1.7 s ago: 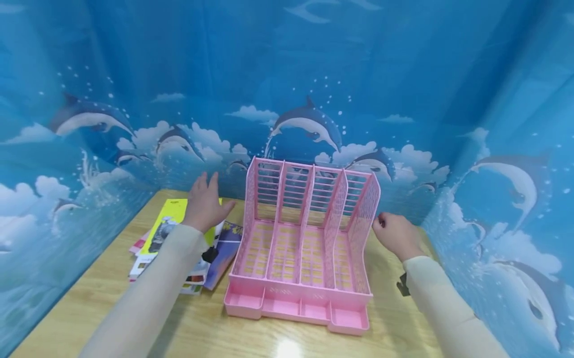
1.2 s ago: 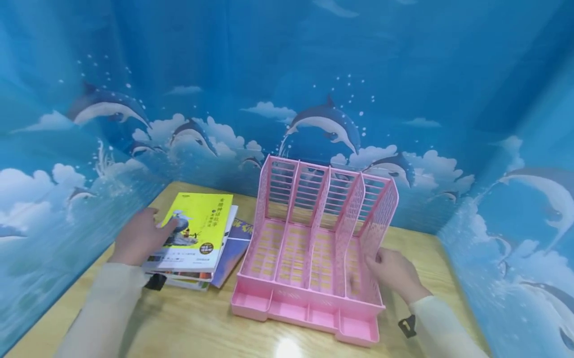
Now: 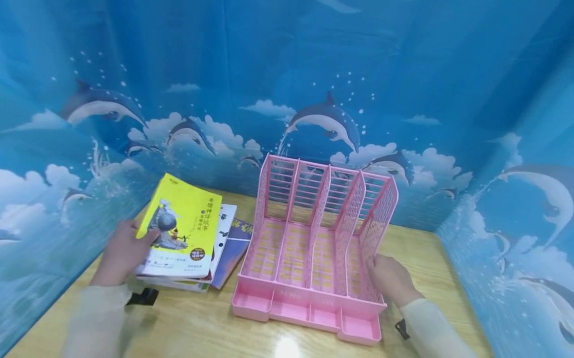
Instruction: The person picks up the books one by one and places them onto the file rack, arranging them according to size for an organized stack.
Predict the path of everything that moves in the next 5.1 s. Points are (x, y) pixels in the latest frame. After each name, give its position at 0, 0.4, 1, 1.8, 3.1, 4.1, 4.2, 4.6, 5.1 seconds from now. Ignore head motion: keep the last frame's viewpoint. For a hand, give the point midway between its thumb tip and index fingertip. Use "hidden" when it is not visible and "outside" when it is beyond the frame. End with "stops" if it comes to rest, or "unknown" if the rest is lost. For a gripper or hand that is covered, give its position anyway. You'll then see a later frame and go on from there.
yellow book with white bottom band: (182, 223) (160, 201) (161, 212) (269, 211) (287, 218) (283, 221) stops
white book with scientist illustration: (222, 234) (222, 234) (222, 234) (222, 234) (222, 234) (222, 234) (222, 234) (199, 245) (201, 244)
left hand: (146, 228) (165, 213) (166, 221) (273, 235) (284, 238) (173, 225) (170, 230) (169, 234) (168, 236)

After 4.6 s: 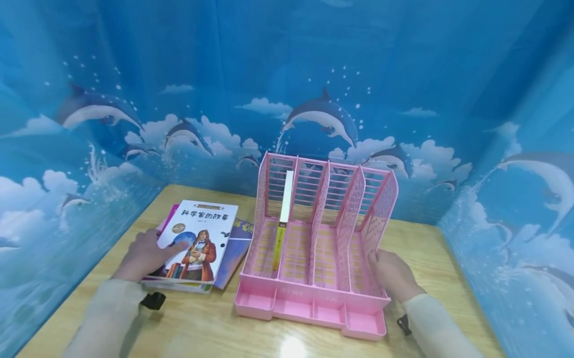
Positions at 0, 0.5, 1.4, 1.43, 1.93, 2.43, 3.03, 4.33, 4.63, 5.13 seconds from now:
white book with scientist illustration: (195, 241) (196, 241) (191, 241) (191, 241) (179, 239) (189, 212) (195, 210) (197, 210) (190, 211) (199, 235)

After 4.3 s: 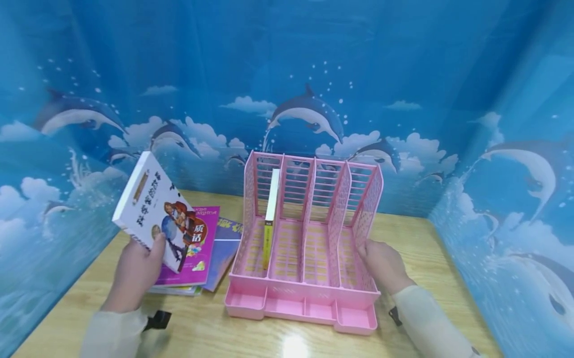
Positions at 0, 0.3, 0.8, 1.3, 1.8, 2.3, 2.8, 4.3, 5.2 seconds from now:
white book with scientist illustration: (157, 211) (153, 211) (160, 225) (235, 218) (262, 204) (271, 206) (268, 214) stops
left hand: (159, 228) (155, 230) (161, 243) (233, 233) (263, 223) (274, 224) (271, 234) stops

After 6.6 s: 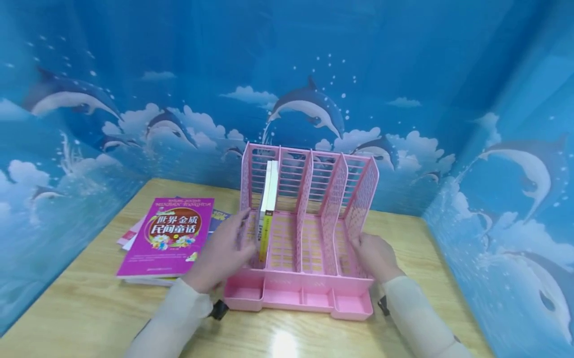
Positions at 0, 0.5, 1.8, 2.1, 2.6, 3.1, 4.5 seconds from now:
magenta fairy-tale book: (170, 235) (170, 235) (172, 229) (158, 194) (146, 187) (206, 208) (263, 210)
left hand: (249, 222) (144, 226) (152, 230) (146, 207) (159, 205) (216, 215) (267, 229)

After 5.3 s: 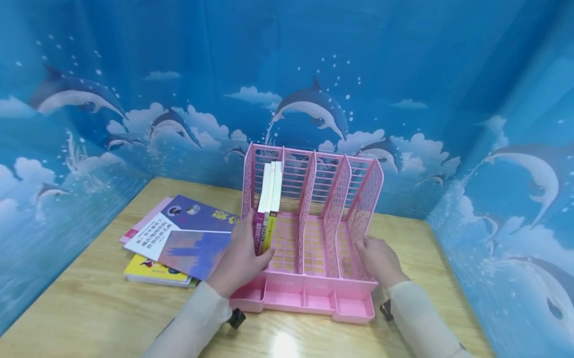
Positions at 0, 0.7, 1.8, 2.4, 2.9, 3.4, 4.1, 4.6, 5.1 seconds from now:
thin purple and white magazine: (189, 238) (189, 238) hidden (190, 205) (187, 203) (181, 204) (146, 238) (239, 218) (305, 204)
left hand: (262, 228) (131, 235) unknown

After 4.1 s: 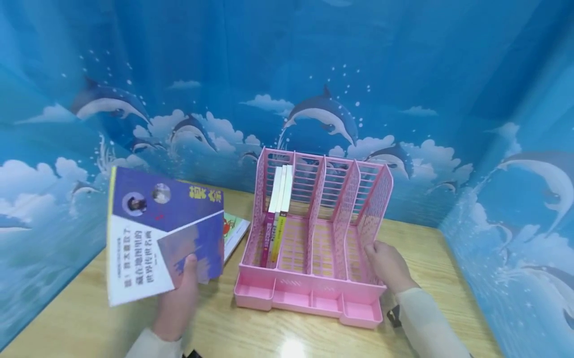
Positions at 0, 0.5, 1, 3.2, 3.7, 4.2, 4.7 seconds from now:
thin purple and white magazine: (165, 233) (250, 218) (314, 207) (297, 218) stops
thin pink and green magazine: (232, 232) (232, 232) (232, 232) (232, 232) (232, 232) (205, 225) (223, 205)

